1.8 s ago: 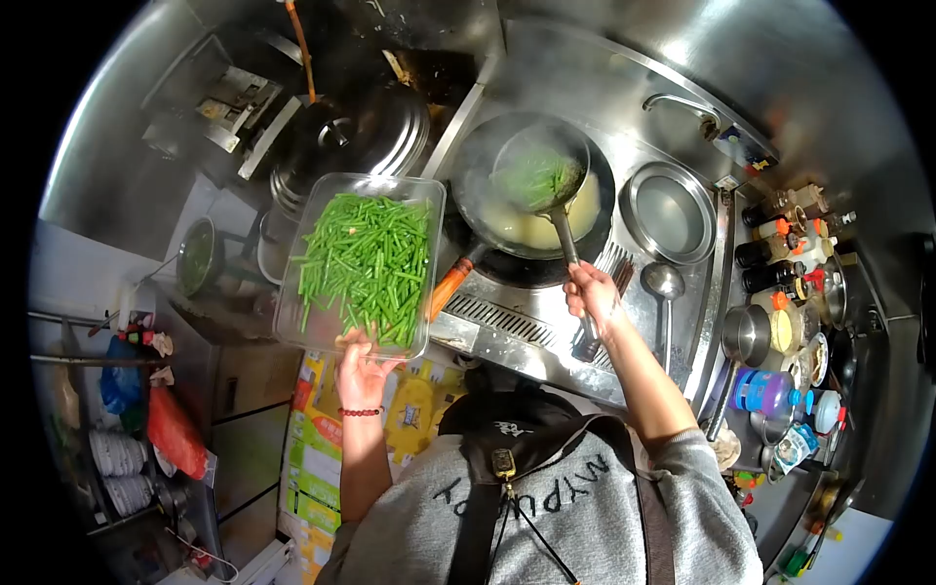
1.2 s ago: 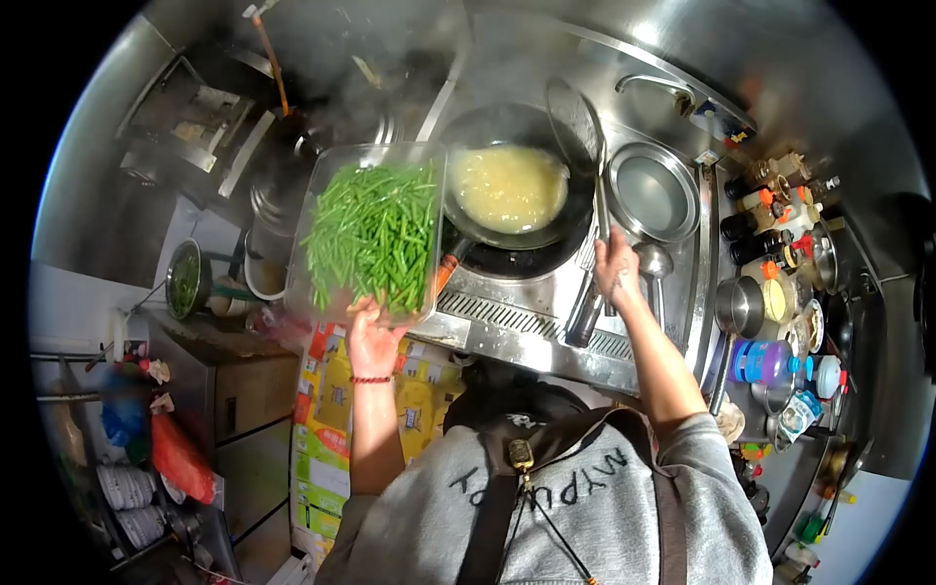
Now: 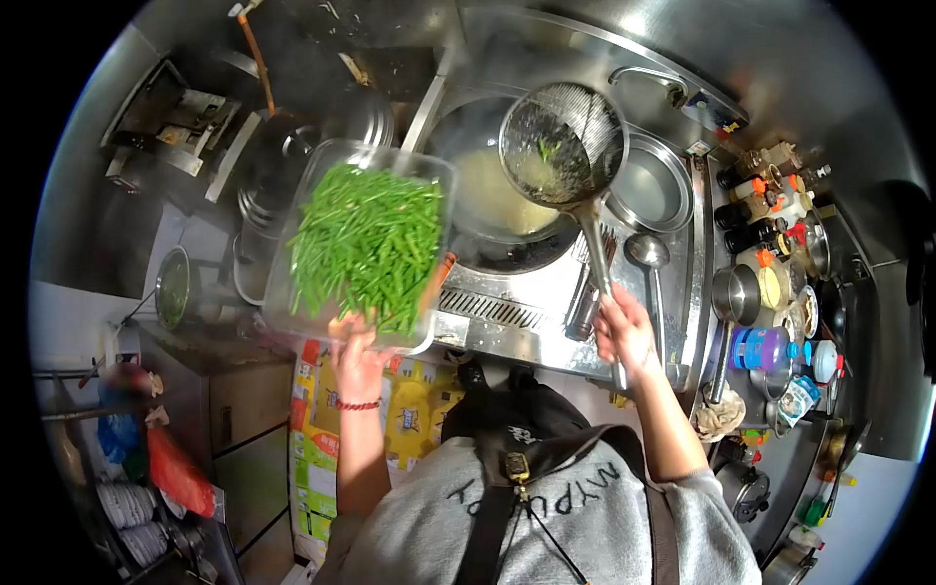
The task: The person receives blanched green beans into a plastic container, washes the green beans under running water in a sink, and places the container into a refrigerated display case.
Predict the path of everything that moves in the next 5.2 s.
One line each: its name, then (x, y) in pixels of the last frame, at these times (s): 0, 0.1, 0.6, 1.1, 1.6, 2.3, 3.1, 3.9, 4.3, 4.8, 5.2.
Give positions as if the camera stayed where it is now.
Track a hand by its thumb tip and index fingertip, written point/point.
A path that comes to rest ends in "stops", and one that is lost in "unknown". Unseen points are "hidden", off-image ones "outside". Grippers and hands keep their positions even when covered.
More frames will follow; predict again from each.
clear plastic container of green beans: (363, 246) (400, 222) (644, 205) (659, 185) stops
long-handled wire mesh strainer: (563, 145) (571, 130) (793, 250) (772, 249) (770, 255) (729, 276) (694, 271) (714, 311) (723, 329) (721, 321) (730, 295)
black wok with wooden handle: (497, 175) (497, 175) (497, 175) (497, 175) (497, 175) (497, 175) (506, 182) (527, 178) (540, 175) (564, 175) (528, 173)
curved metal faucet spout: (643, 72) (643, 72) (643, 72) (643, 72) (653, 73) (702, 127) stops
left hand: (364, 334)/(355, 312) (394, 312)/(383, 288) (629, 258)/(626, 242) (667, 221)/(667, 220) (649, 92)/(637, 68) (547, 177)/(532, 151) (502, 313)/(495, 306) (531, 345)/(521, 318) (543, 349)/(536, 324) (545, 354)/(540, 335) (521, 338)/(515, 315)
right hand: (604, 298)/(594, 289) (612, 326)/(608, 303) (733, 376)/(738, 361) (747, 371)/(744, 358) (749, 370)/(745, 359) (705, 395)/(709, 385) (674, 398)/(673, 386) (684, 424)/(682, 412) (687, 435)/(684, 428) (687, 427)/(686, 414) (692, 400)/(689, 397)

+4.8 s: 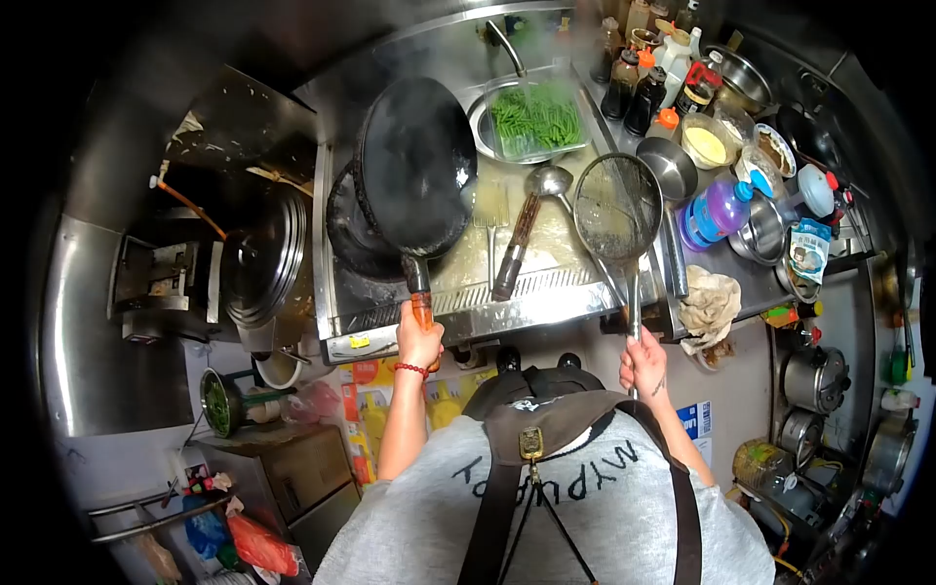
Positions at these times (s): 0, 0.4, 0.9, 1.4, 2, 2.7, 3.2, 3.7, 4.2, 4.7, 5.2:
clear plastic container of green beans: (537, 117) (537, 117) (537, 117) (535, 112) (537, 98) (535, 115) (529, 136) (526, 129) (518, 142) stops
long-handled wire mesh strainer: (617, 206) (602, 174) (610, 137) (615, 124) (620, 108) (620, 116) (615, 112) (615, 137) (582, 172) stops
black wok with wooden handle: (417, 168) (394, 184) (388, 197) stops
left hand: (436, 324)/(423, 310) (413, 319)/(402, 303) (387, 270)/(377, 256) (505, 95)/(503, 91) (516, 131)/(513, 128) (530, 151)/(531, 157) (518, 175)/(514, 176) (518, 178)/(514, 176) (514, 194)/(507, 194) (508, 178)/(500, 176) (507, 175)/(500, 175)
right hand: (630, 338)/(629, 323) (609, 305)/(608, 304) (619, 268)/(619, 263) (639, 247)/(645, 234) (645, 221)/(645, 217) (638, 238)/(641, 230) (637, 230)/(639, 222) (637, 251)/(645, 242) (607, 233)/(614, 218) (558, 118)/(557, 117) (556, 110)/(553, 114)

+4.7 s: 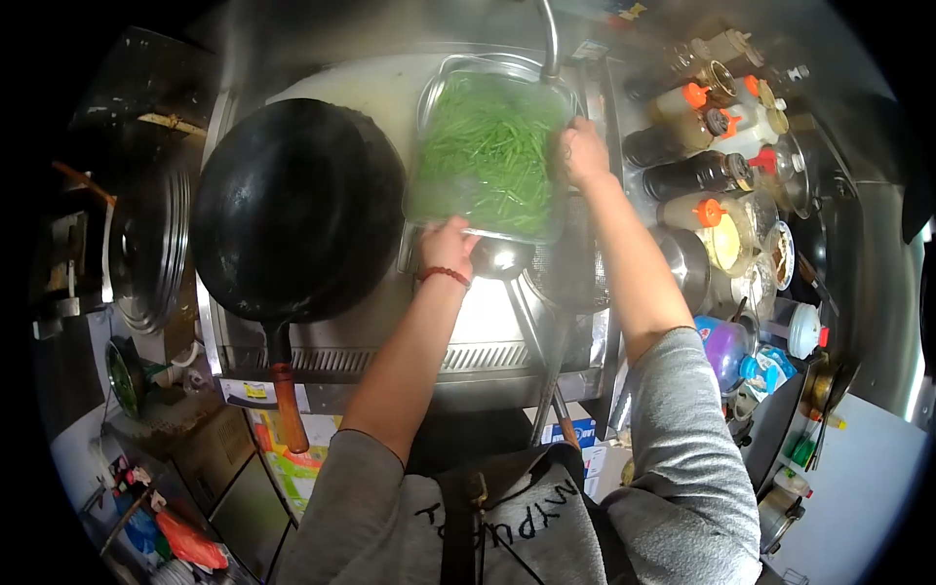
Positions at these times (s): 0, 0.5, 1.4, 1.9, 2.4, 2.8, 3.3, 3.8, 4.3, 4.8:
long-handled wire mesh strainer: (567, 260) (567, 260) (567, 260) (567, 260) (567, 260) (567, 260) (567, 260) (567, 260) (580, 249) (636, 247)
single green bean piece: hidden (565, 151) (542, 191) (524, 233) hidden hidden hidden hidden hidden hidden
left hand: (465, 223)/(454, 210) (465, 220)/(454, 212) (462, 216)/(453, 206) (463, 218)/(454, 209) (462, 218)/(453, 211) (463, 220)/(452, 211) (462, 218)/(453, 210) (463, 217)/(452, 212) (467, 223)/(466, 215) (455, 251)/(456, 250)
right hand: (566, 143)/(564, 139) (580, 159)/(571, 160) (559, 199)/(550, 189) (535, 232)/(535, 221) (545, 125)/(546, 117) (529, 121)/(523, 111) (526, 120)/(522, 110) (527, 308)/(511, 287) (536, 398)/(550, 382) (568, 407)/(573, 410)

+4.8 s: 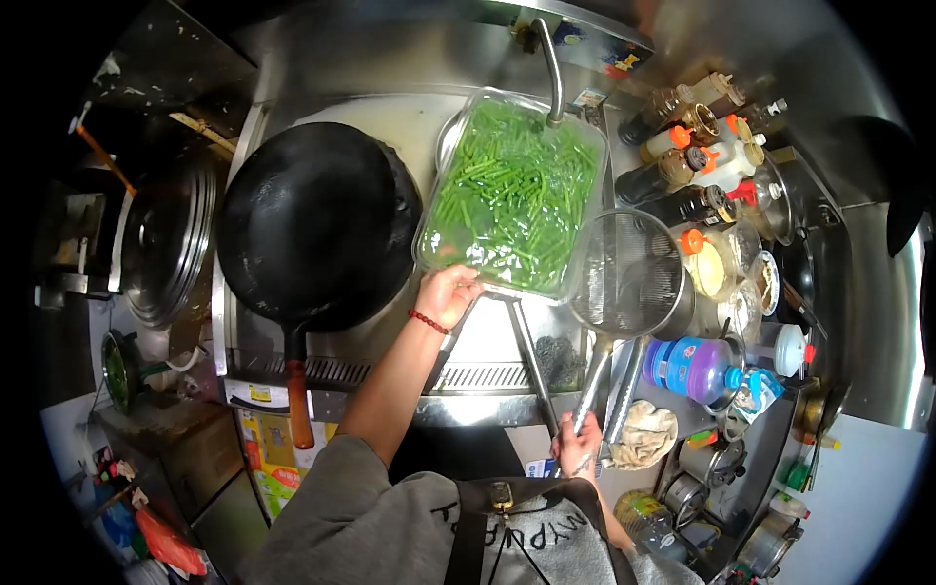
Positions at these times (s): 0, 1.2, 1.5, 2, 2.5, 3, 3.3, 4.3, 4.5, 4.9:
clear plastic container of green beans: (510, 193) (186, 298) (164, 273) (136, 241) (161, 289) (167, 267) (196, 246) (127, 369) (131, 389) (131, 396)
long-handled wire mesh strainer: (626, 273) (253, 238) (283, 229) (290, 232) (253, 242) (165, 204) (180, 209) (240, 263) (241, 237) (310, 140)
left hand: (466, 271)/(468, 270) (169, 365)/(168, 366) (139, 330)/(139, 326) (92, 288)/(98, 290) (163, 378)/(166, 366) (174, 332)/(170, 331) (203, 305)/(209, 297) (152, 451)/(154, 435) (158, 470)/(158, 452) (162, 480)/(162, 461)
right hand: (564, 416)/(569, 419) (318, 368)/(330, 373) (322, 355)/(332, 358) (331, 358)/(341, 362) (333, 377)/(345, 383) (289, 388)/(309, 391) (327, 370)/(333, 355) (296, 350)/(303, 355) (318, 344)/(328, 351) (401, 270)/(420, 256)

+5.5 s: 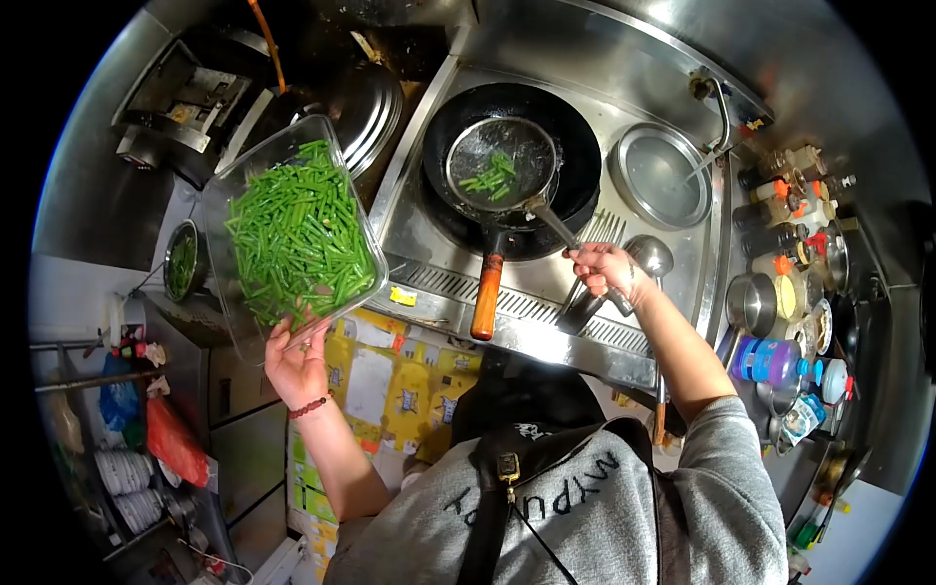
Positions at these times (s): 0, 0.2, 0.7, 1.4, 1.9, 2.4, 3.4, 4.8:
clear plastic container of green beans: (295, 235) (298, 234) (302, 232) (475, 166) (678, 194) (672, 181) (669, 173) (669, 173)
long-handled wire mesh strainer: (500, 164) (548, 116) (554, 147) (700, 116) (780, 199) (746, 268) (717, 293) (640, 267)
dark bamboo wok brush: (585, 303) (585, 303) (585, 303) (585, 303) hidden hidden (618, 276) (475, 161)
left hand: (279, 337)/(285, 323) (280, 337)/(289, 320) (286, 342)/(287, 322) (428, 249)/(424, 235) (658, 219)/(658, 220) (659, 208)/(655, 212) (613, 302)/(612, 300) (380, 405)/(379, 401)
right hand: (575, 255)/(581, 260) (618, 227)/(621, 232) (608, 236)/(612, 234) (691, 302)/(686, 292) (738, 347)/(744, 337) (707, 387)/(711, 378) (674, 392)/(677, 388) (480, 182)/(490, 174)

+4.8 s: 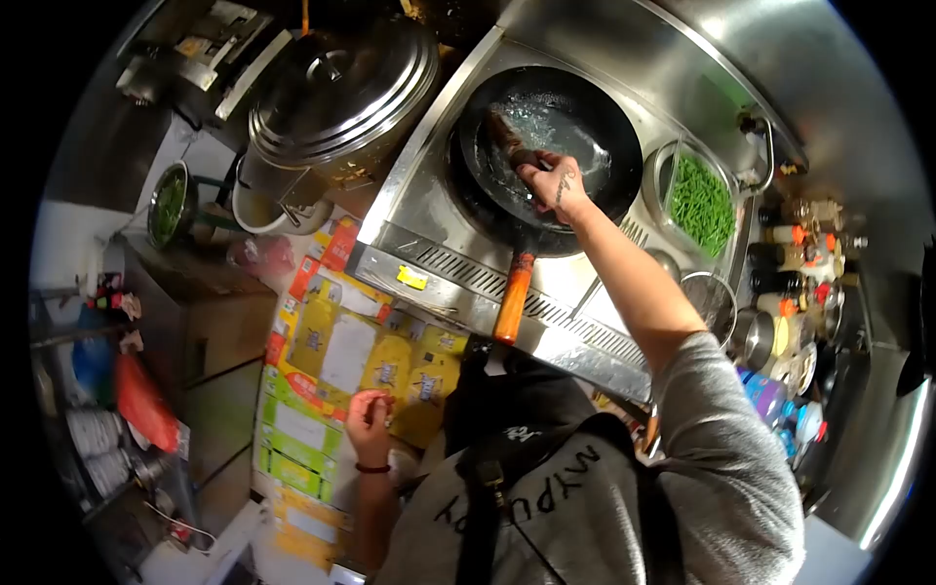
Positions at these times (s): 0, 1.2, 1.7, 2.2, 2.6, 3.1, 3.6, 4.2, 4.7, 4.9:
dark bamboo wok brush: (518, 146) (604, 212) (562, 225) (526, 199) (559, 141) (650, 194) (592, 225) (618, 156) (569, 122) (497, 159)
left hand: (381, 398)/(380, 393) (403, 374)/(402, 369) (409, 377)/(409, 371) (403, 382)/(403, 377) (409, 379)/(409, 374) (419, 366)/(419, 362) (414, 368)/(414, 365) (402, 391)/(400, 388) (486, 342)/(485, 323) (526, 322)/(514, 295)
right hand: (528, 173)/(536, 165) (630, 223)/(617, 201) (598, 235)/(590, 217) (565, 215)/(563, 207) (577, 163)/(584, 150) (680, 208)/(671, 197) (635, 232)/(618, 214) (647, 175)/(644, 166) (579, 165)/(592, 142) (516, 179)/(523, 170)

